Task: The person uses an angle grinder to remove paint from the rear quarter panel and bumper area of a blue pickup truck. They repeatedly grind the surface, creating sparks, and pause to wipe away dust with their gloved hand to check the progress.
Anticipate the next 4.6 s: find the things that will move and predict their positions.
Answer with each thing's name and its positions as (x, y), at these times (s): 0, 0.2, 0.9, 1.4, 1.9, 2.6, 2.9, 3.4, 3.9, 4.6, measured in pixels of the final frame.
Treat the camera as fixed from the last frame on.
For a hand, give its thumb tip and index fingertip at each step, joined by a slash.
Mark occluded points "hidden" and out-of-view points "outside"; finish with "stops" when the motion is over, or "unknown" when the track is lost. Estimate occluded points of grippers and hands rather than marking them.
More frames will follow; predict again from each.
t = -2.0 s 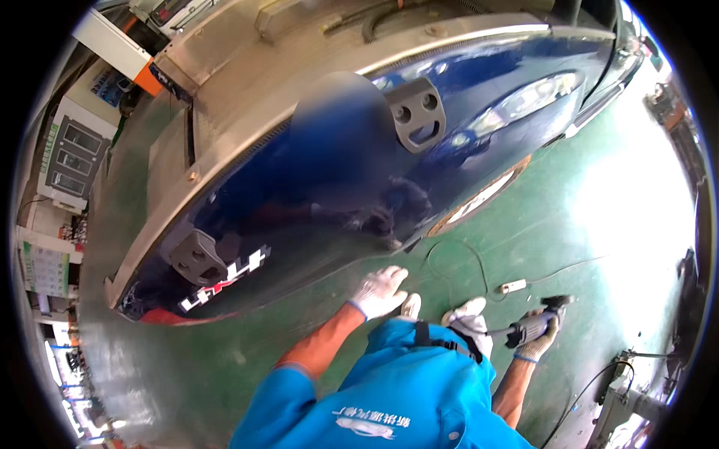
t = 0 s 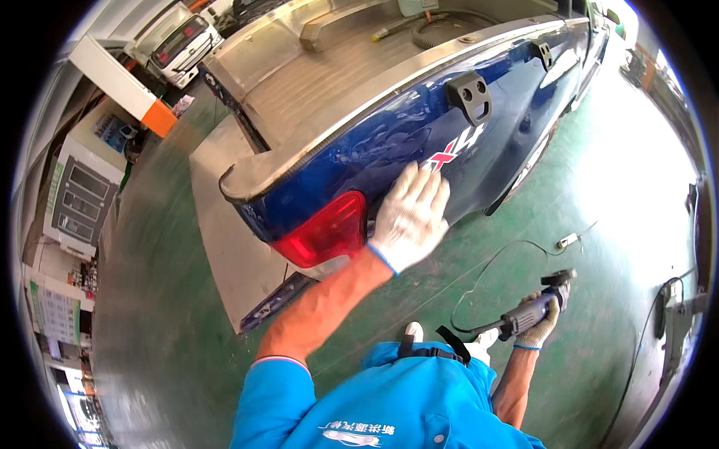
dark blue corded angle grinder: (539, 308) (518, 283) (429, 238) (434, 211) (437, 215) (431, 223) (434, 212) (449, 203) (449, 200) (433, 207)
left hand: (438, 220)/(439, 182) (453, 293)/(452, 266) (437, 256)/(438, 232) (445, 228)/(444, 210) (451, 226)/(449, 215) (446, 232)/(445, 218) (447, 225)/(447, 208) (458, 218)/(462, 202) (457, 218)/(463, 203) (445, 227)/(450, 207)
right hand: (555, 298)/(541, 292) (516, 279)/(514, 273) (419, 262)/(439, 228) (427, 238)/(446, 209) (425, 249)/(439, 203) (426, 251)/(442, 208) (429, 244)/(446, 202) (440, 240)/(457, 200) (437, 237)/(461, 203) (428, 249)/(445, 201)

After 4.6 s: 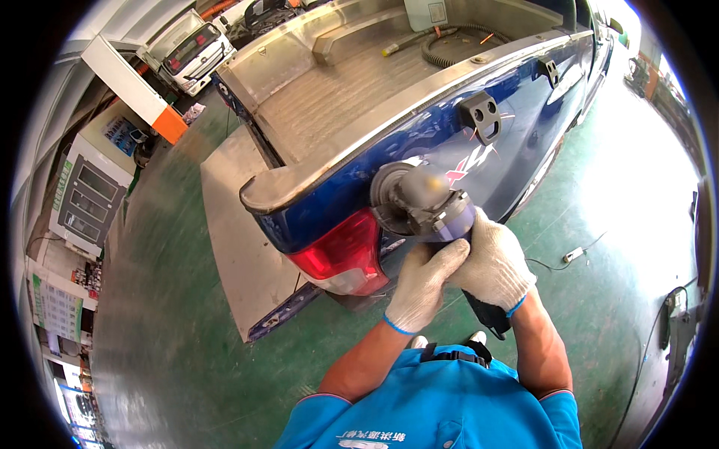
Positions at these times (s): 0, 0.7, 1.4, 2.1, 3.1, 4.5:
dark blue corded angle grinder: (451, 223) (452, 225) (450, 227) (450, 223) (464, 226) (469, 239)
left hand: (462, 242)/(466, 223) (459, 243)/(471, 223) (455, 244)/(472, 227) (441, 235)/(467, 221) (466, 238)/(480, 220) (480, 265)/(466, 218)
right hand: (444, 263)/(462, 218) (452, 264)/(472, 222) (442, 266)/(469, 225) (433, 262)/(464, 235) (450, 261)/(478, 220) (480, 241)/(453, 226)

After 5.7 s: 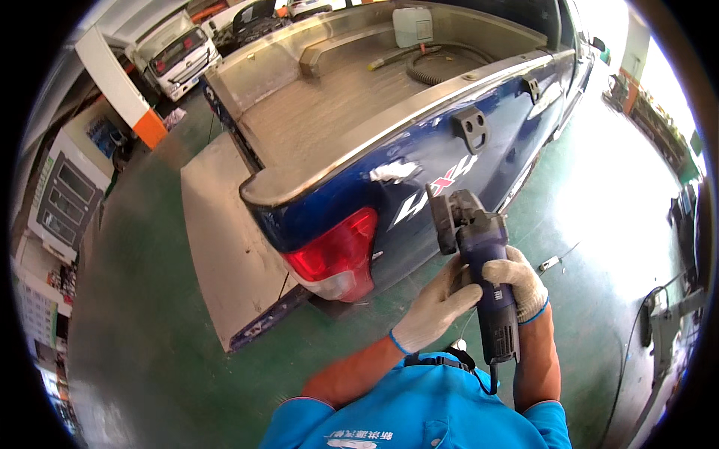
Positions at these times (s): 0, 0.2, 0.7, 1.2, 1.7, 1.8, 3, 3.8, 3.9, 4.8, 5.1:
dark blue corded angle grinder: (484, 254) (478, 262) (435, 223) (450, 227) (449, 214) (453, 218) (524, 279) (441, 244) (441, 239) (446, 237) (443, 233)
left hand: (477, 286)/(475, 252) (466, 287)/(473, 264) (439, 240)/(446, 226) (449, 240)/(456, 228) (450, 228)/(459, 220) (451, 232)/(460, 224) (402, 224)/(416, 179) (447, 265)/(445, 247) (443, 259)/(442, 247) (455, 253)/(451, 241) (452, 248)/(448, 235)
right hand: (488, 270)/(471, 255) (474, 283)/(466, 260) (426, 255)/(452, 222) (439, 254)/(466, 225) (438, 247)/(465, 219) (442, 246)/(469, 223) (515, 286)/(519, 277) (433, 265)/(449, 237) (430, 260)/(447, 230) (435, 258)/(449, 225) (433, 255)/(447, 223)

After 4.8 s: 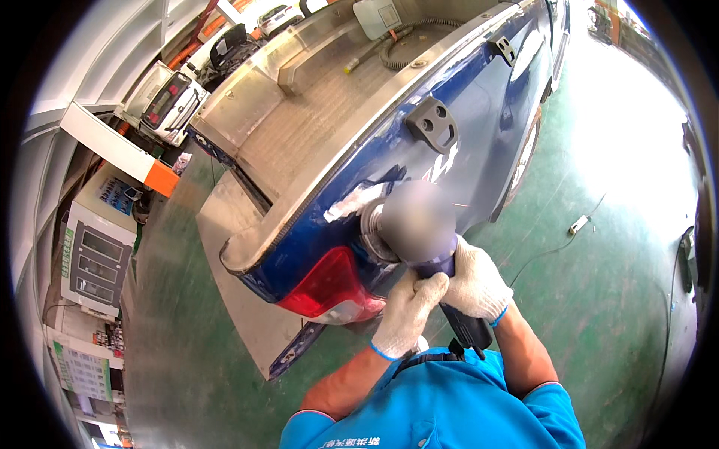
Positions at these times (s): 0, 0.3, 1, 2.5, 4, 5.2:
dark blue corded angle grinder: (433, 253) (427, 250) (429, 247) (504, 263) (491, 282) (433, 312)
left hand: (442, 271)/(442, 253) (435, 268)/(435, 249) (433, 269)/(437, 248) (359, 293)/(350, 254) (337, 292)/(334, 245) (420, 340)/(440, 312)
right hand: (422, 279)/(437, 236) (418, 278)/(432, 236) (418, 273)/(436, 234) (488, 286)/(496, 257) (468, 299)/(485, 275) (411, 327)/(439, 300)

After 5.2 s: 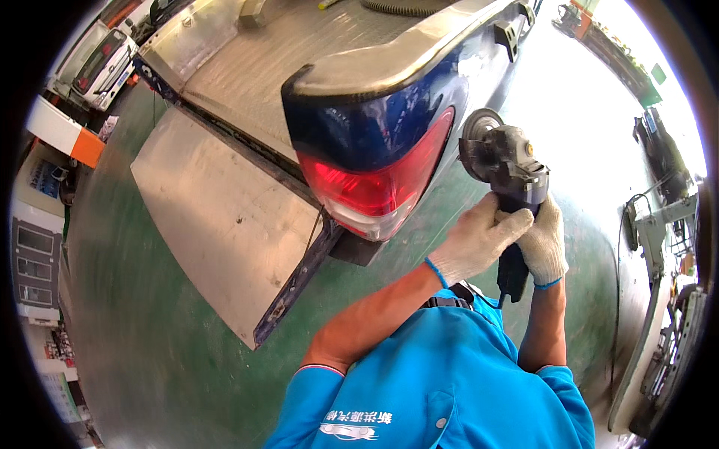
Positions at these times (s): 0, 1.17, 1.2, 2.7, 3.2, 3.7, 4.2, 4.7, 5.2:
dark blue corded angle grinder: (518, 194) (504, 158) (505, 154) (500, 170) (496, 165) (504, 168) (503, 169) stops
left hand: (524, 217)/(515, 198) (521, 176)/(512, 161) (521, 175)/(512, 160) (518, 188)/(512, 177) (513, 184)/(506, 171) (522, 186)/(514, 180) (522, 189)/(507, 185) (522, 189)/(505, 186) (517, 192)/(505, 184)
right hand: (499, 213)/(513, 186) (498, 179)/(513, 151) (497, 177)/(513, 148) (490, 195)/(514, 161) (483, 193)/(507, 159) (497, 195)/(513, 164) (493, 198)/(504, 163) (489, 202)/(502, 169) (487, 199)/(500, 167)

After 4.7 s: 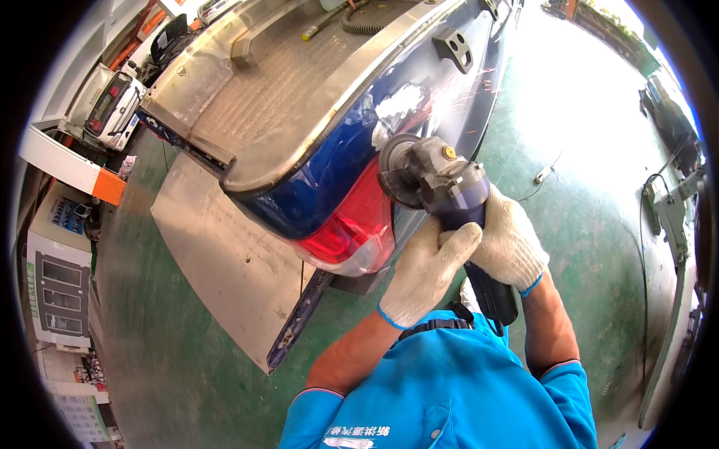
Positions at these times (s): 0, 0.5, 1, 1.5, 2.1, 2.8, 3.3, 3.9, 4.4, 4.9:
dark blue corded angle grinder: (457, 202) (455, 205) (462, 203) (509, 201) (451, 197) (448, 201) (455, 197) (452, 200) stops
left hand: (473, 225)/(468, 217) (468, 229)/(466, 216) (473, 235)/(466, 210) (392, 215)/(390, 159) (462, 223)/(456, 198) (465, 226)/(464, 200) (469, 223)/(469, 204) (466, 223)/(466, 208) stops
right hand: (446, 239)/(467, 197) (442, 237)/(463, 196) (452, 231)/(469, 194) (496, 223)/(499, 199) (450, 228)/(463, 183) (447, 234)/(465, 181) (454, 229)/(470, 188) (448, 233)/(466, 196) stops

